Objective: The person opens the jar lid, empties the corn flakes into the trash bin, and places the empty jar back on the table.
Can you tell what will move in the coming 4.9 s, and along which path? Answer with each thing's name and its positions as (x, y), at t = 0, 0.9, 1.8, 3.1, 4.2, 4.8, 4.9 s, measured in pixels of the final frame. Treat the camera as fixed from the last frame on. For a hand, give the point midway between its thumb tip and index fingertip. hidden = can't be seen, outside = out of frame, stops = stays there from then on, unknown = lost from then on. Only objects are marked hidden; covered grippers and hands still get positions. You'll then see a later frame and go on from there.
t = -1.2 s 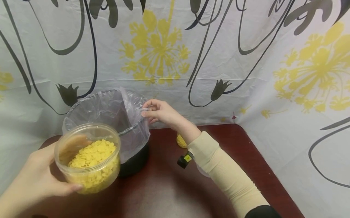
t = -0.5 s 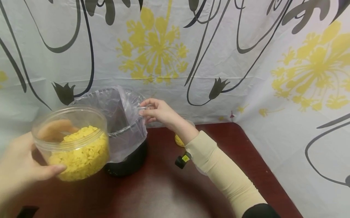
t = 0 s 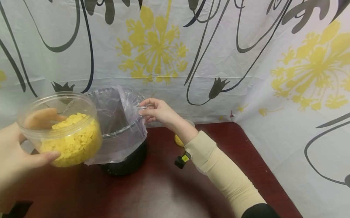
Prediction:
wide clear plastic jar: (61, 130) (59, 107) (60, 94) (70, 86) stops
left hand: (61, 132) (57, 105) (60, 98) (69, 87) (65, 83) stops

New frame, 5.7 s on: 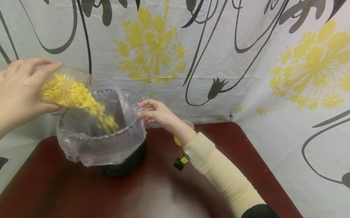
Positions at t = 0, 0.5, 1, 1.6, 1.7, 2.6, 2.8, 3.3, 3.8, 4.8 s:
left hand: (61, 84) (60, 84) (61, 85) (61, 85) (62, 86) (66, 89) stops

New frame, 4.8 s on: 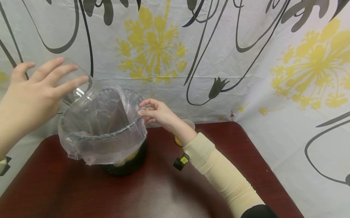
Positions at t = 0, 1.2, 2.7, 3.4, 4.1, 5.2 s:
wide clear plastic jar: (72, 85) (76, 91) (80, 93) (81, 96) (77, 95) (61, 89)
left hand: (70, 87) (78, 92) (76, 93) (80, 97) (76, 92) (59, 89)

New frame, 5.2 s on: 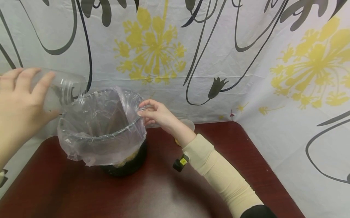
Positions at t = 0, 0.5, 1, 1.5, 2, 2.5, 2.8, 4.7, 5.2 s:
wide clear plastic jar: (59, 91) (48, 90) (33, 90) (26, 101) (23, 112) (31, 125) (37, 133) hidden hidden
left hand: (57, 91) (48, 88) (26, 90) (19, 100) (21, 113) (32, 125) (45, 139) unknown

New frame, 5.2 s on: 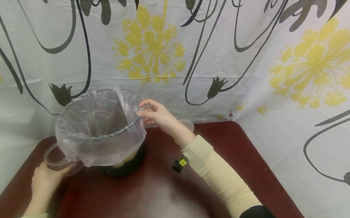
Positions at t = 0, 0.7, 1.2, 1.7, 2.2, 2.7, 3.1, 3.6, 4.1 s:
right hand: (141, 110) (142, 110) (141, 110) (141, 110) (142, 109) (150, 109) (162, 110) (174, 115) (182, 121)

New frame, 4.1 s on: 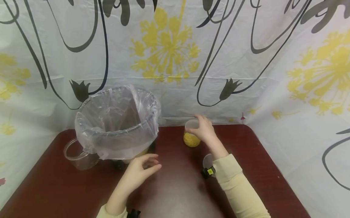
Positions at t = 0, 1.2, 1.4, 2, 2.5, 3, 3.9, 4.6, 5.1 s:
small lidded jar of corn flakes: (192, 133) (192, 134) (192, 135) (190, 140) (187, 145) (182, 153) (178, 168) (178, 172) (177, 172)
left hand: (163, 161) (177, 153) (176, 153) (174, 151) (174, 154) (175, 158) (179, 168) (180, 173) (179, 174)
right hand: (193, 122) (195, 127) (195, 128) (194, 133) (190, 139) (186, 147) (181, 165) (180, 169) (179, 166)

